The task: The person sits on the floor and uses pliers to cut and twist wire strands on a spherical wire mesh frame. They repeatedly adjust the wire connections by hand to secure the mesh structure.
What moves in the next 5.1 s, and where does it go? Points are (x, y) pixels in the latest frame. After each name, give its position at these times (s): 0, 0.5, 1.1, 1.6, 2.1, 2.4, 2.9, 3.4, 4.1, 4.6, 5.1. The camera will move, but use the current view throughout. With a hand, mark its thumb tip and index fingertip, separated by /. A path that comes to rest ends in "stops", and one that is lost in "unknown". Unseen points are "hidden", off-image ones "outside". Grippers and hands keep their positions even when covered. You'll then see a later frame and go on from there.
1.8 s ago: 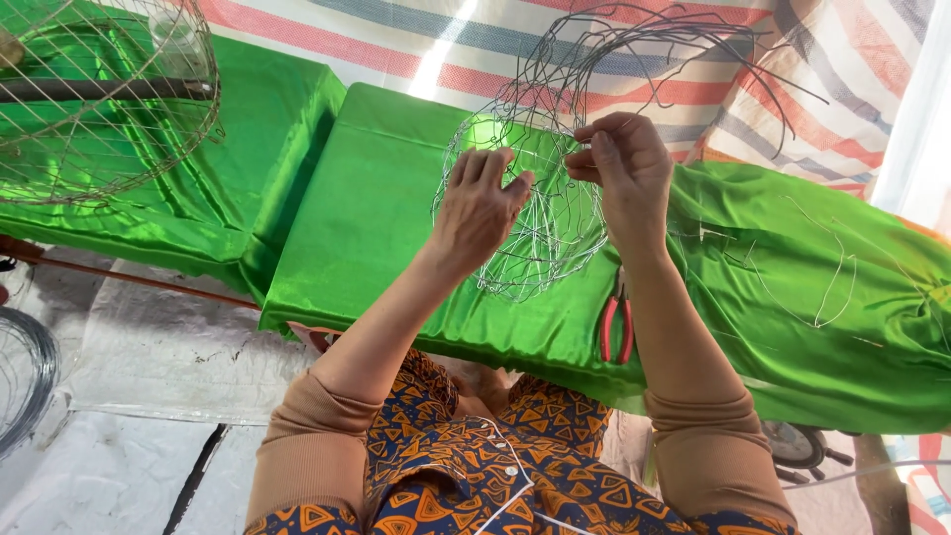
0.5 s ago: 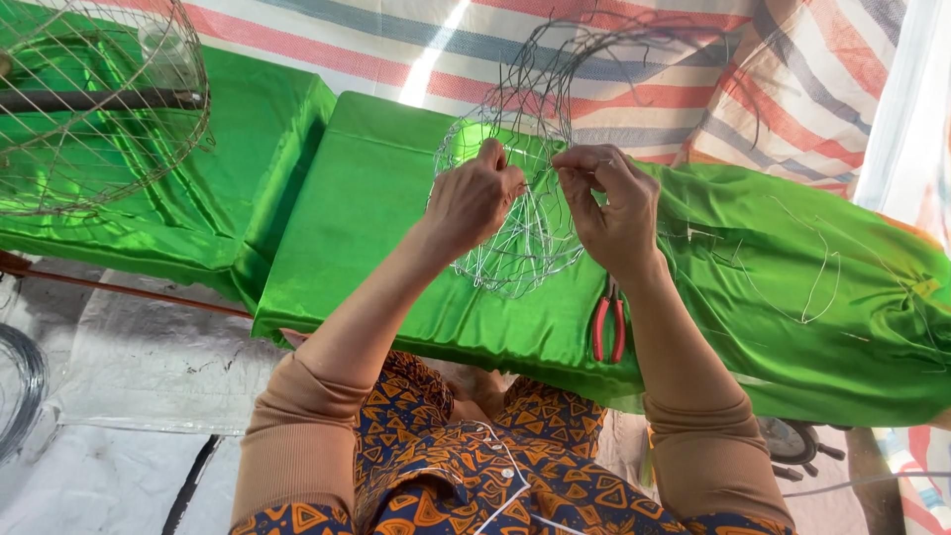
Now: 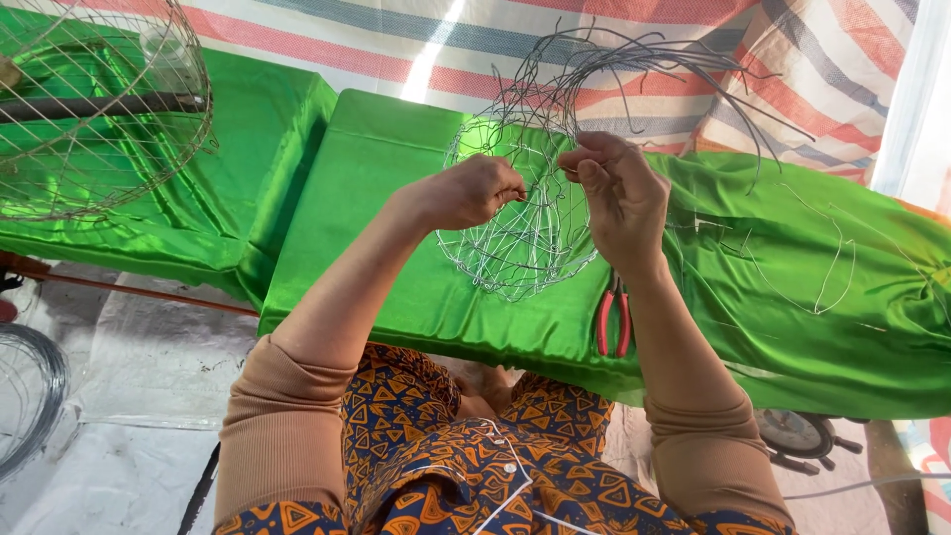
silver wire mesh frame with long loose strands: (523, 186) (523, 175) (530, 166) (529, 165) (533, 165) (528, 167) (526, 171) (528, 171) (523, 168) stops
left hand: (518, 195)/(517, 210) (524, 185)/(505, 204) (529, 183)/(512, 204) (540, 203)/(504, 206) (541, 201)/(510, 207) (528, 180)/(504, 198) (543, 192)/(513, 202) (551, 196)/(520, 203) (552, 192)/(519, 200) (545, 184)/(514, 198) (548, 201)/(527, 207)
right hand: (587, 162)/(579, 142) (591, 153)/(580, 139) (506, 302)/(516, 288) (529, 306)/(529, 284) (489, 295)/(500, 276) (530, 286)/(522, 271) (557, 216)/(541, 244) (531, 220)/(537, 248) (545, 190)/(551, 213) (556, 232)/(556, 212) (560, 170)/(555, 166)

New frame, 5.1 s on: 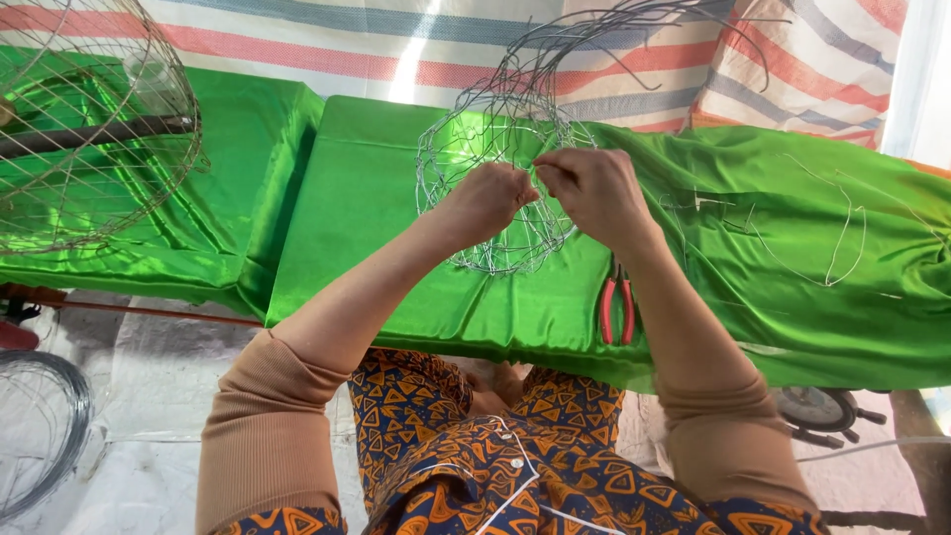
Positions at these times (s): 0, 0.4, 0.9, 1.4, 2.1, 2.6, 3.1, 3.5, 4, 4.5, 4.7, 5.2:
left hand: (535, 197)/(515, 204) (532, 196)/(519, 201) (530, 189)/(509, 199) (526, 180)/(505, 202) (521, 204)/(530, 183) (521, 208)/(521, 202) (517, 207)/(518, 201) (526, 224)/(519, 190) (530, 217)/(524, 187) stops
right hand: (542, 166)/(538, 162) (541, 164)/(545, 182) (565, 213)/(560, 228) (556, 217)/(552, 247) (553, 209)/(557, 241) (540, 210)/(553, 223) (544, 217)/(562, 185) (542, 202)/(538, 152) (536, 188)/(546, 180) stops

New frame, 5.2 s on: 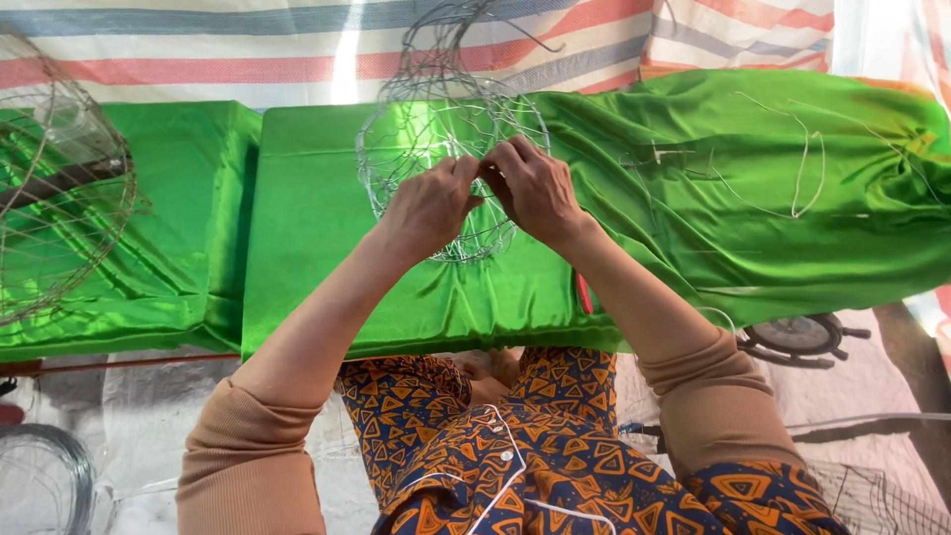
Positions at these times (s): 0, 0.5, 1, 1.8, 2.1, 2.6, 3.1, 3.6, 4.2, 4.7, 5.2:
silver wire mesh frame with long loose strands: (452, 152) (469, 166) (472, 170) (457, 171) (425, 159) (427, 146) (431, 146) (440, 161) (437, 158) (433, 158) (447, 158)
left hand: (479, 202)/(467, 181) (485, 217)/(471, 193) (489, 220)/(482, 191) (495, 202)/(482, 228) (482, 207)/(477, 183) (470, 190)/(466, 150) (464, 187)/(466, 145) (488, 200)/(496, 167) (440, 219)/(430, 196) (426, 217)/(421, 191) (427, 194)/(425, 176)
right hand: (483, 170)/(488, 164) (499, 180)/(500, 177) (504, 186)/(511, 191) (508, 148)/(483, 162) (479, 155)/(467, 169) (469, 145)/(447, 134) (472, 159)/(464, 163) (497, 169)/(483, 165) (472, 156)/(463, 165) (448, 178)/(457, 182) (474, 173)/(476, 182)

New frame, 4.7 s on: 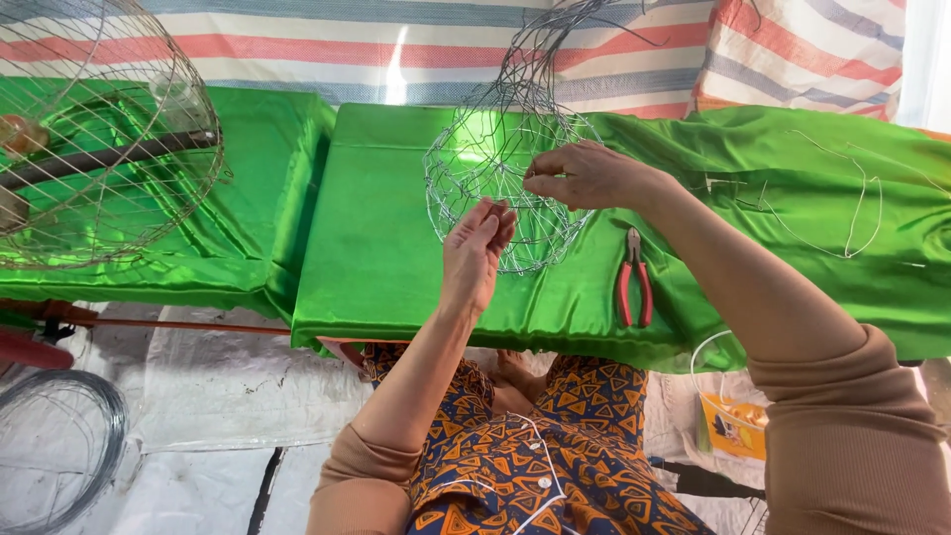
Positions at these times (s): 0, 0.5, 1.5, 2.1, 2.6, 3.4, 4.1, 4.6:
silver wire mesh frame with long loose strands: (508, 166) (520, 168) (535, 169) (537, 169) (541, 174) (554, 173) (556, 173) (565, 176)
left hand: (493, 221)/(489, 197) (497, 199)/(495, 183) (558, 152)/(480, 98) (529, 123)/(494, 74) (545, 176)/(542, 155) (562, 219)/(552, 216) (567, 219)/(548, 220) (552, 217)/(558, 237)
right hand: (526, 185)/(529, 191) (546, 184)/(543, 193) (543, 184)/(531, 201) (545, 176)/(548, 155) (566, 168)/(562, 170) (580, 158)/(582, 165) (561, 150)/(563, 157) (589, 143)/(590, 147)

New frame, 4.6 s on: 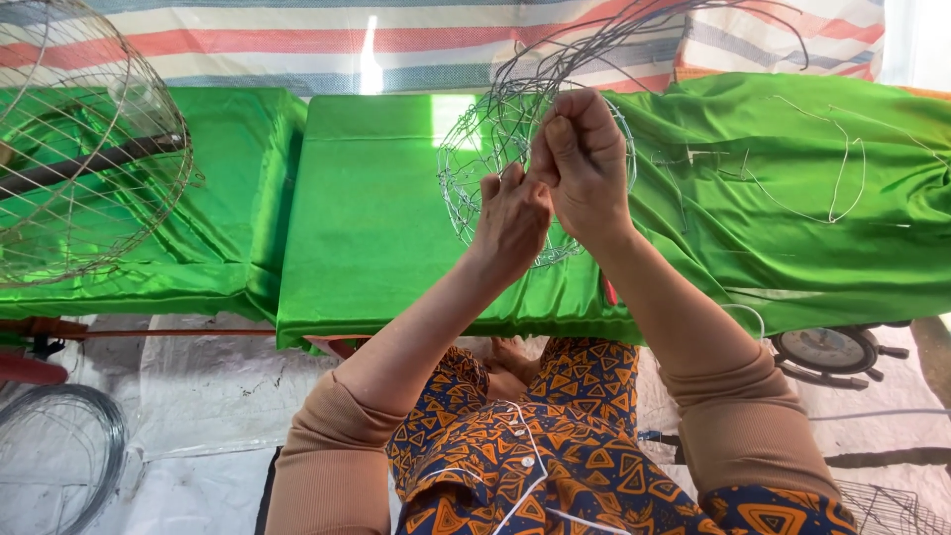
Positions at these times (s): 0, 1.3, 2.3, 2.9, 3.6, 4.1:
left hand: (529, 200)/(536, 221) (558, 171)/(541, 173) (558, 157)/(563, 172) (561, 156)/(555, 181) (552, 148)/(473, 6) (568, 147)/(524, 54)
right hand: (552, 122)/(553, 125) (581, 101)/(576, 107) (585, 87)/(582, 84) (584, 84)/(576, 78) (567, 104)/(591, 44) (558, 77)/(568, 32)

